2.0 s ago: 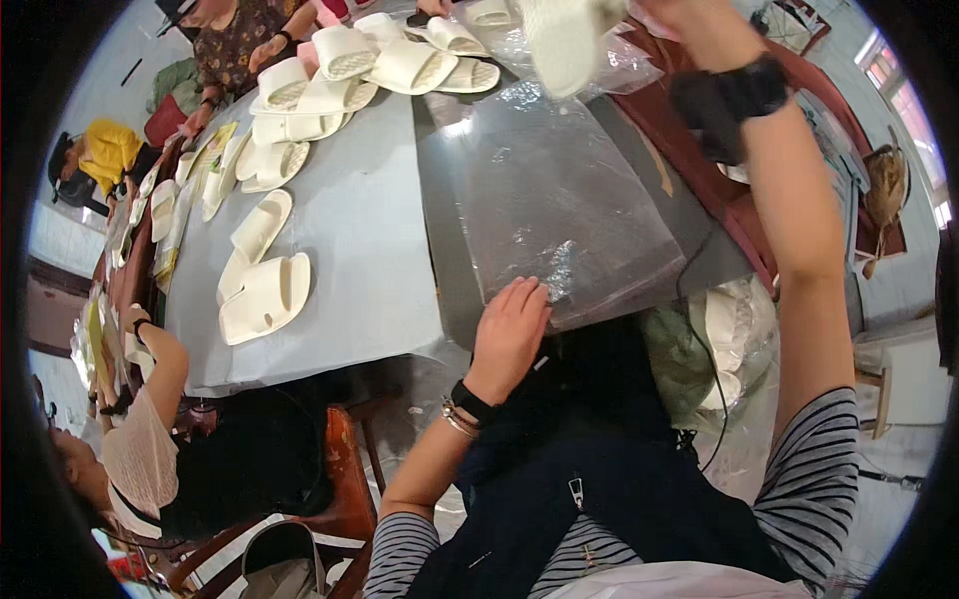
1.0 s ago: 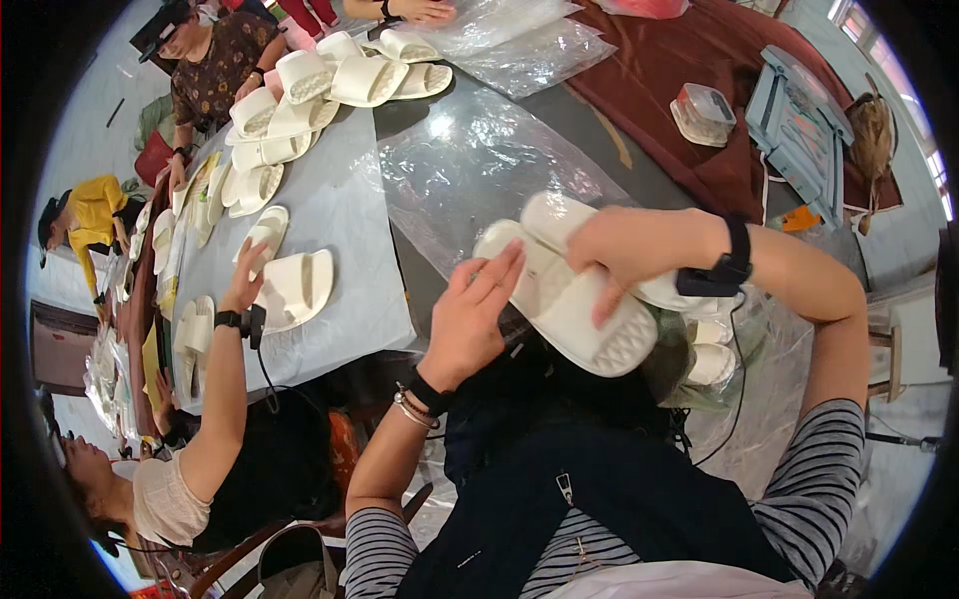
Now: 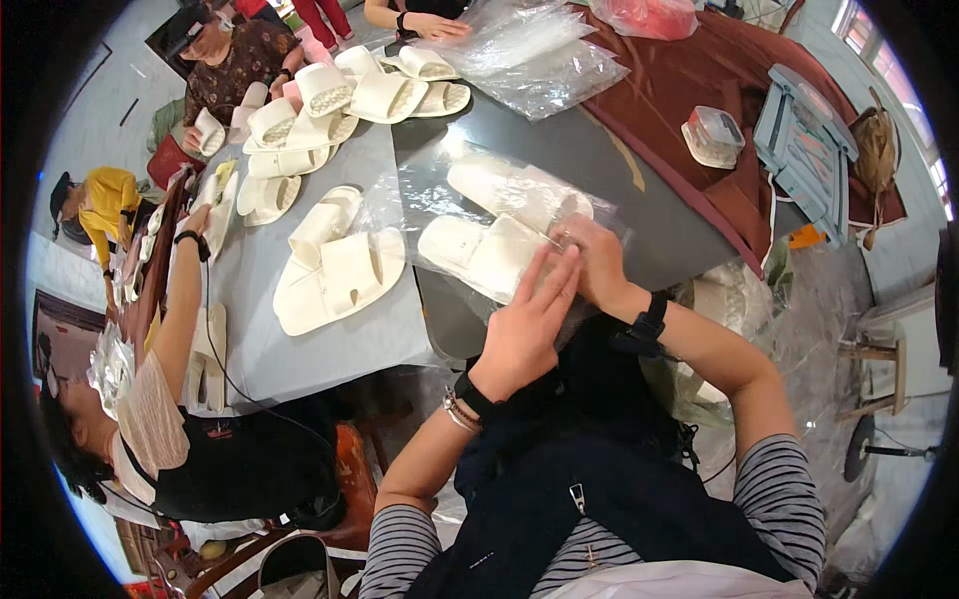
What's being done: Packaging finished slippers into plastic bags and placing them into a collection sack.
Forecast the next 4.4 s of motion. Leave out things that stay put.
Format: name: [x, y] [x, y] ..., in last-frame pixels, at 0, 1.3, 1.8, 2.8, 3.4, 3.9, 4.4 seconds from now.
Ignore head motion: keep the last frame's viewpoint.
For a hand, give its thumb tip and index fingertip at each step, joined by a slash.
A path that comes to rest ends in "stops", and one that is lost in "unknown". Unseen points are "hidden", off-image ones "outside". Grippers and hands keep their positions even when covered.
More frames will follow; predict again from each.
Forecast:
pair of cream slippers: [505, 225] [526, 257] [640, 291] [700, 309] [689, 323] [691, 334] [691, 334]
clear plastic bag: [509, 222] [536, 264] [648, 299] [708, 315] [692, 325] [691, 334] [691, 334]
green woven sack: [734, 299] [734, 299] [734, 299] [734, 299] [812, 344] [803, 339] [767, 312]
left hand: [538, 327]/[580, 265] [499, 337]/[501, 358] [636, 362]/[643, 368] [676, 355]/[727, 332] [673, 357]/[729, 333] [736, 326]/[772, 323] [753, 351]/[774, 328]
right hand: [551, 245]/[557, 241] [648, 283]/[643, 281] [696, 315]/[671, 293] [785, 367]/[780, 362] [822, 368]/[835, 355] [812, 373]/[815, 354] [801, 358]/[808, 339]

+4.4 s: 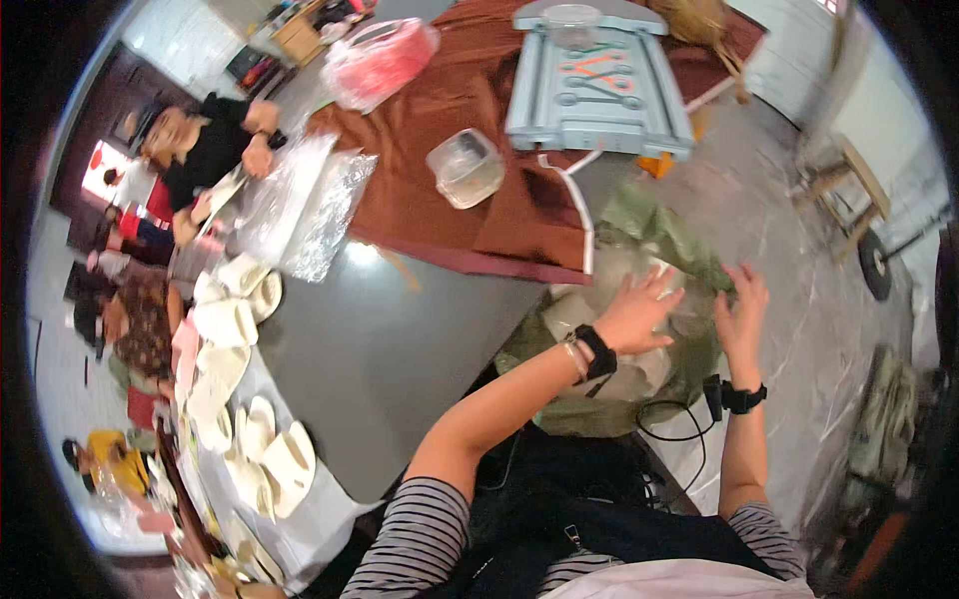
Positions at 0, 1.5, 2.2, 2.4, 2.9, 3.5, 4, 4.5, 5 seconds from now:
pair of cream slippers: [280, 452] [280, 452] [280, 452] [280, 452] [280, 452] [280, 452] [294, 441] [315, 407] [450, 493]
clear plastic bag: hidden [339, 470] [344, 451] [377, 424] [295, 255] [261, 438] [287, 452] [287, 452] [294, 417]
green woven sack: [622, 314] [602, 379] stops
left hand: [661, 331]/[674, 291] [425, 515]/[426, 503] [370, 487]/[369, 474] [363, 485]/[364, 468] [371, 483]/[334, 457] [421, 424]/[392, 401] [421, 429]/[408, 411] [410, 442]/[393, 417] [384, 434]/[371, 408]
right hand: [726, 297]/[721, 273] [431, 294]/[423, 262] [449, 316]/[420, 266] [430, 319]/[421, 271] [395, 197]/[397, 203] [378, 471]/[382, 455] [287, 434]/[290, 432] [289, 393]/[289, 375] [539, 504]/[484, 454]

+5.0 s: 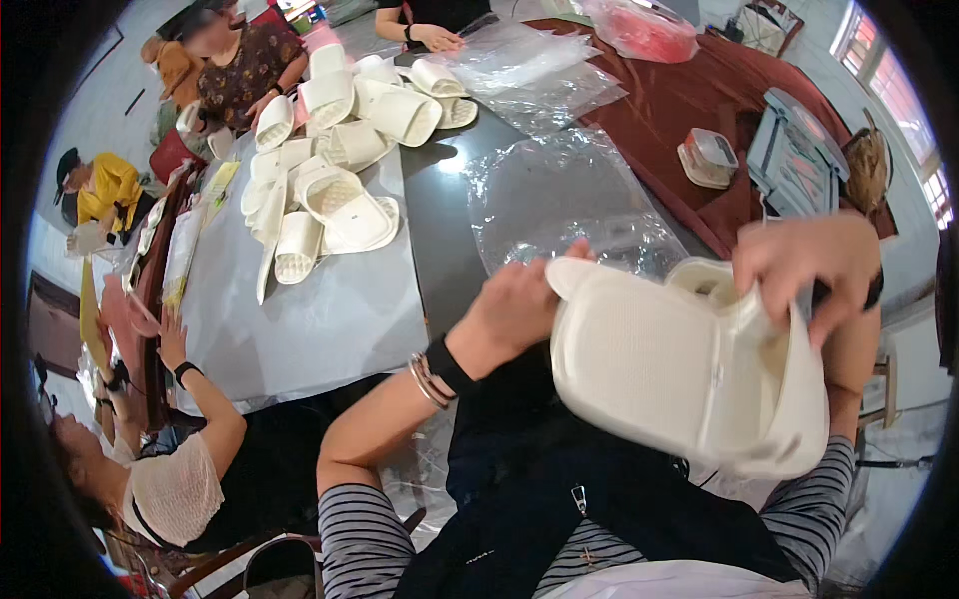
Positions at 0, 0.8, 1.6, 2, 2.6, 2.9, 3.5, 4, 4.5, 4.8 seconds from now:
pair of cream slippers: [692, 364] [659, 280] [617, 268] [600, 263] [572, 241] [588, 243] [604, 244] [734, 323] [765, 354] [722, 333]
clear plastic bag: [566, 210] [589, 213] [545, 203] [557, 207] [605, 235] [627, 236] [627, 259] [744, 326] [768, 353] [729, 332]
green woven sack: [710, 367] [710, 367] [710, 367] [710, 367] [710, 367] [710, 367] [710, 367] [710, 367] [722, 352] [723, 339]
left hand: [564, 296]/[585, 263] [588, 314]/[641, 252] [592, 268]/[613, 224] [605, 278]/[639, 224] [662, 354]/[693, 295] [671, 359]/[706, 296] [597, 346]/[630, 322] [694, 455]/[721, 435] [647, 420]/[655, 417] [640, 410]/[648, 407]
right hand: [814, 364]/[786, 322] [685, 291]/[673, 266] [646, 301]/[654, 292] [633, 291]/[637, 275] [602, 267]/[605, 248] [613, 283]/[615, 258] [689, 327]/[668, 317] [753, 382]/[744, 371] [778, 396]/[779, 382] [734, 345]/[755, 324]

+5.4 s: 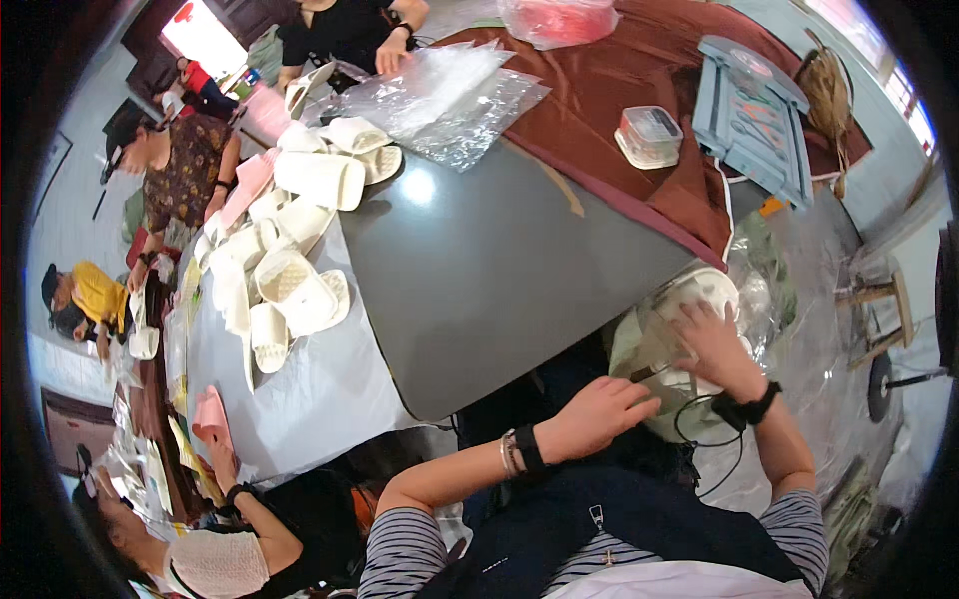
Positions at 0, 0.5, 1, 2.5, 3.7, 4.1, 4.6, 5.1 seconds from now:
pair of cream slippers: [692, 322] [677, 366] stops
clear plastic bag: [697, 322] [679, 365] stops
pair of cream slippers: [292, 285] [292, 285] [292, 285] [292, 285] [292, 285] [292, 285] [310, 270] [324, 283]
clear plastic bag: hidden [487, 119] [462, 193] [324, 378] [448, 288] [436, 299] [434, 307] [434, 307]
left hand: [631, 422]/[649, 403] [555, 403]/[562, 376] [466, 360]/[437, 317] [415, 347]/[433, 359] [484, 376]/[461, 322] [491, 363]/[464, 321] unknown
right hand: [679, 366]/[677, 327] [513, 176]/[496, 156] [575, 224]/[562, 233] [441, 372]/[395, 245] [518, 271]/[531, 282] [505, 246]/[509, 209] [258, 279]/[262, 251] [261, 286]/[256, 265]

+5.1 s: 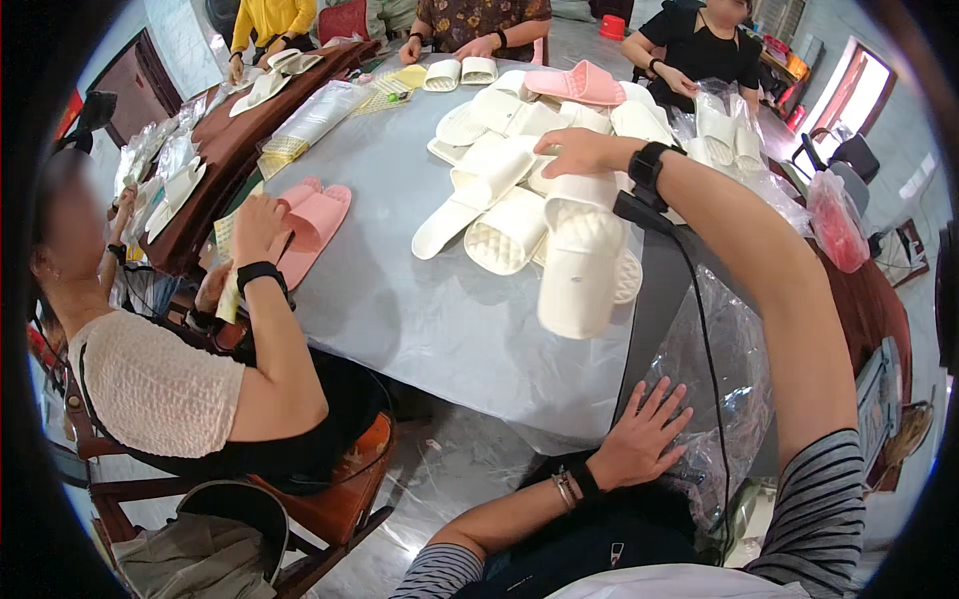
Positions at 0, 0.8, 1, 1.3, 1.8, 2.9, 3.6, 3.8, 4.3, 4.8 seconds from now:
pair of cream slippers: [581, 240] [580, 220] [719, 334] [763, 466] [746, 507] [774, 464] [765, 460] [759, 455] [765, 440] [778, 415]
clear plastic bag: [712, 382] [712, 382] [712, 382] [764, 382] [771, 365] [737, 368] [755, 381] [749, 366] [759, 391] [778, 409]
left hand: [682, 447]/[689, 408] [662, 426]/[674, 395] [671, 425]/[688, 406] [690, 451]/[694, 442] [713, 418]/[754, 393] [691, 447]/[751, 407] [722, 470]/[776, 416] [726, 456]/[781, 403] [721, 496]/[781, 451] [744, 522]/[805, 487]
right hand: [541, 179]/[537, 153] [661, 184]/[643, 190] [807, 327]/[796, 332] [820, 477]/[813, 466] [807, 508]/[793, 489] [789, 510]/[788, 474] [765, 521]/[768, 473] [752, 524]/[756, 469] [765, 515]/[767, 460] [783, 499]/[782, 450]

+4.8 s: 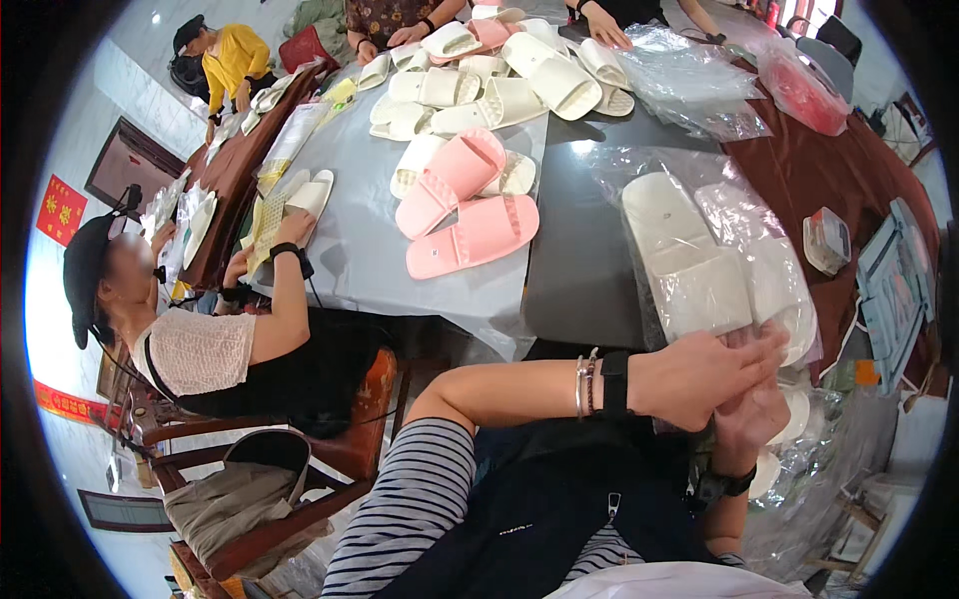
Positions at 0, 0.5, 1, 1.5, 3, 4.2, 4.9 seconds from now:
pair of cream slippers: [719, 270] [706, 263] [688, 265] [733, 329] [788, 442] [762, 440] [762, 440]
clear plastic bag: [707, 258] [703, 263] [691, 282] [728, 334] [788, 442] [762, 440] [762, 440]
green woven sack: [794, 442] [794, 442] [794, 442] [794, 442] [762, 422] [755, 413] [761, 433]
left hand: [705, 405]/[778, 356] [689, 402]/[749, 363] [633, 387]/[694, 359] [683, 428]/[696, 425] [727, 463]/[774, 451] [779, 434]/[805, 421] [654, 339]/[664, 297]
right hand: [758, 378]/[756, 320] [752, 348]/[732, 305] [747, 367]/[742, 346] [767, 408]/[732, 376] [824, 393]/[833, 391] [778, 463]/[785, 457] [753, 212]/[741, 185]

